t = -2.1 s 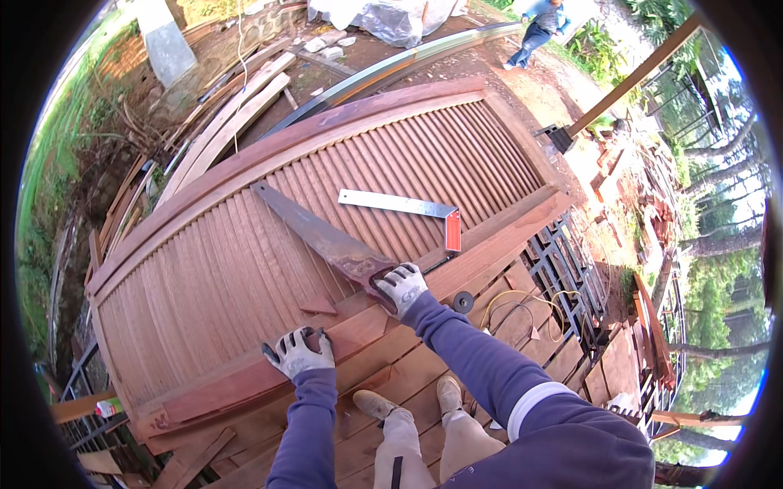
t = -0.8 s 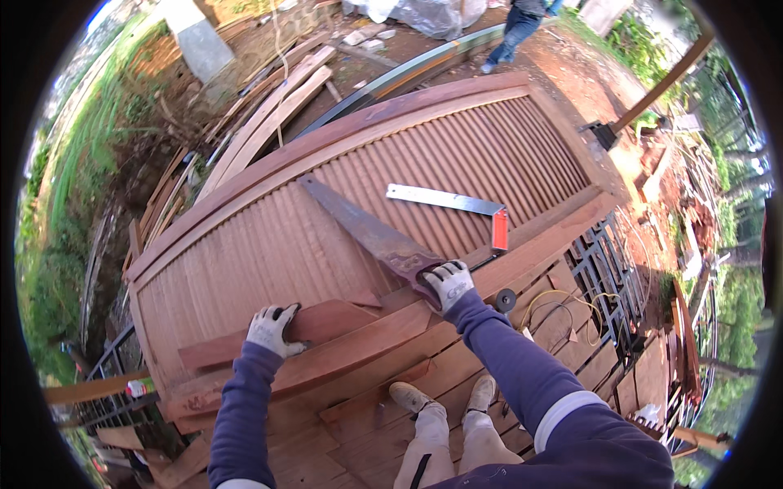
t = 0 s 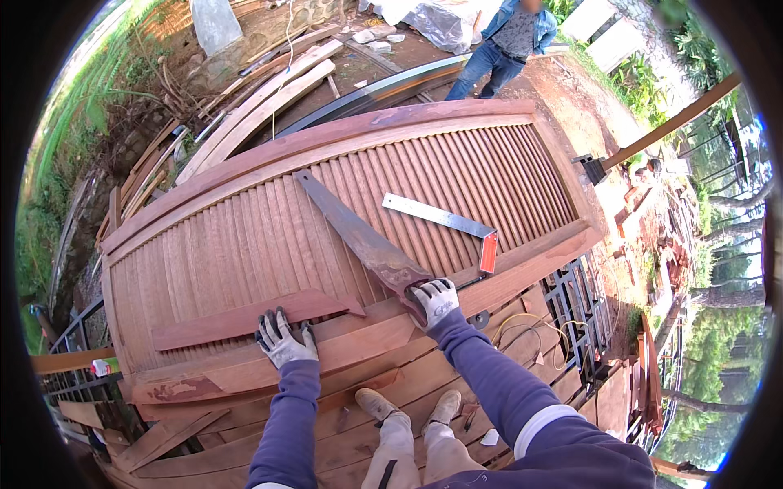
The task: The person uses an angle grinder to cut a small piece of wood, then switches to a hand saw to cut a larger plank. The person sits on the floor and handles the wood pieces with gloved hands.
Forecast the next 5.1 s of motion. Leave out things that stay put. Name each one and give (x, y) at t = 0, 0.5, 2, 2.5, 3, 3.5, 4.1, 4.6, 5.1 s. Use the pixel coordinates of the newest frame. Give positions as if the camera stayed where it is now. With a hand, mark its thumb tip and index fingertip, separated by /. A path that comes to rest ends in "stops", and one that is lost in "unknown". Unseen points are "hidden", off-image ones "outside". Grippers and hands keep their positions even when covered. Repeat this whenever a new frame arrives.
hand saw with red-brown handle: (369, 242) (361, 243) (373, 221) (359, 238) (367, 237) (354, 232) (372, 206) (362, 207) (366, 204)
dark reddish plank with mitred end: (251, 320) (228, 329) stops
left hand: (303, 330)/(275, 310) (305, 331)/(274, 310) (306, 304)/(296, 303) (352, 350)/(311, 316) (355, 344)/(317, 314) (349, 343)/(312, 316) (352, 328)/(315, 302) (346, 312)/(309, 287) (345, 308)/(314, 286)
right hand: (411, 311)/(409, 290) (410, 312)/(408, 293) (412, 241)/(416, 221) (393, 261)/(398, 241) (401, 263)/(407, 247) (399, 256)/(402, 234) (406, 224)/(409, 201) (398, 229)/(401, 207) (404, 227)/(407, 208)

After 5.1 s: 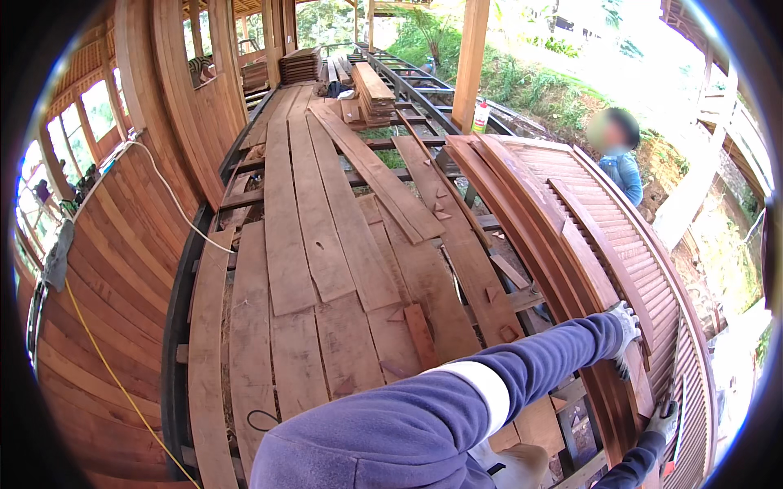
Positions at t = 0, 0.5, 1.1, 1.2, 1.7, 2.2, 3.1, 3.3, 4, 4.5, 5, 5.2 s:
left hand: (619, 367)/(631, 337) (618, 379)/(630, 335) stops

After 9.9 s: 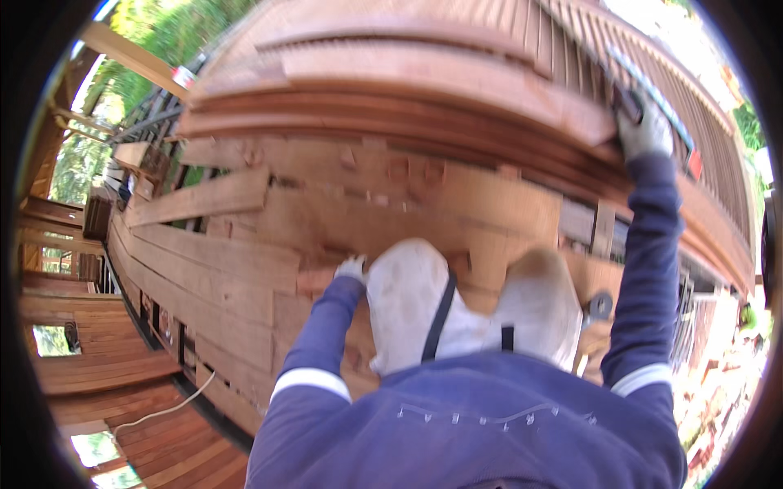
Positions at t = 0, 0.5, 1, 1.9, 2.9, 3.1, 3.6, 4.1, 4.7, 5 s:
hand saw with red-brown handle: (593, 59) (643, 93) (621, 79) (594, 45) (609, 47) (603, 43) (630, 43) (621, 55) (664, 168) (630, 180)
reddish plank with diagonal pencil line: (343, 271) (394, 269) (399, 251) (551, 40) (565, 73) (571, 75) (646, 16) (619, 29) outside outside
left hand: (357, 272)/(356, 263) (397, 283)/(393, 263) (387, 265)/(379, 251) (414, 119)/(442, 58) (442, 109)/(455, 59) (451, 112)/(462, 58) (495, 129)/(502, 76) (488, 137)/(489, 105) (496, 149)/(504, 105) (489, 151)/(502, 102)
right hand: (608, 100)/(620, 81) (637, 106)/(647, 88) (627, 106)/(636, 86) (615, 101)/(624, 92) (625, 94)/(628, 92) (626, 93)/(630, 91) (649, 115)/(652, 101) (650, 134)/(649, 130) (600, 232)/(597, 224) (527, 233)/(538, 235)

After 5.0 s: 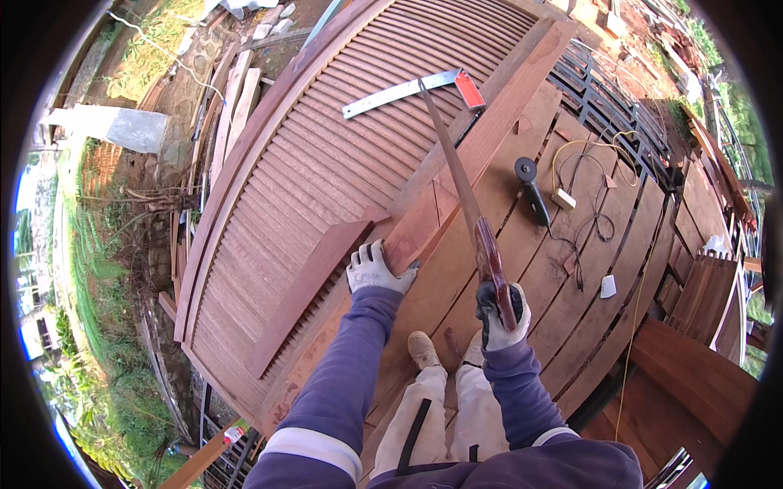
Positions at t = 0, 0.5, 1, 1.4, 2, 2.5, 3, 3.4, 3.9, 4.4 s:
hand saw with red-brown handle: (471, 208) (456, 248) (454, 287) (458, 289) (458, 299) (453, 251) (450, 222) (451, 226) (451, 223) (451, 276)
right hand: (482, 299)/(484, 292) (457, 327)/(462, 328) (449, 372)/(454, 368) (457, 377)/(458, 372) (454, 370)/(457, 364) (454, 334)/(456, 333) (450, 319)/(453, 320) (453, 324)/(454, 321) (451, 318)/(453, 317) (455, 351)/(457, 346)

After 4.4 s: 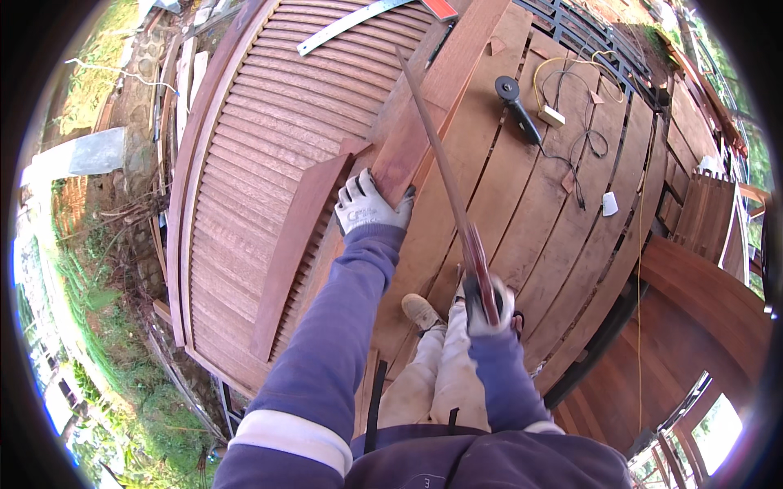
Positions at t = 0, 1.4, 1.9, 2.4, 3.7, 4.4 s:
hand saw with red-brown handle: (454, 202) (435, 216) (463, 246) (465, 240) (454, 196) (449, 235)
reddish plank with diagonal pencil line: (389, 181) (376, 165) (388, 181) (392, 183) (391, 177) (374, 176)
left hand: (413, 192)/(366, 168) (395, 190)/(352, 169) (407, 195)/(362, 172) (409, 194)/(365, 172) (407, 192)/(362, 169) (393, 193)/(349, 173)
right hand: (473, 286)/(474, 280) (443, 291)/(448, 282) (480, 317)/(479, 311) (476, 313)/(478, 307) (465, 279)/(466, 274) (460, 312)/(465, 302)

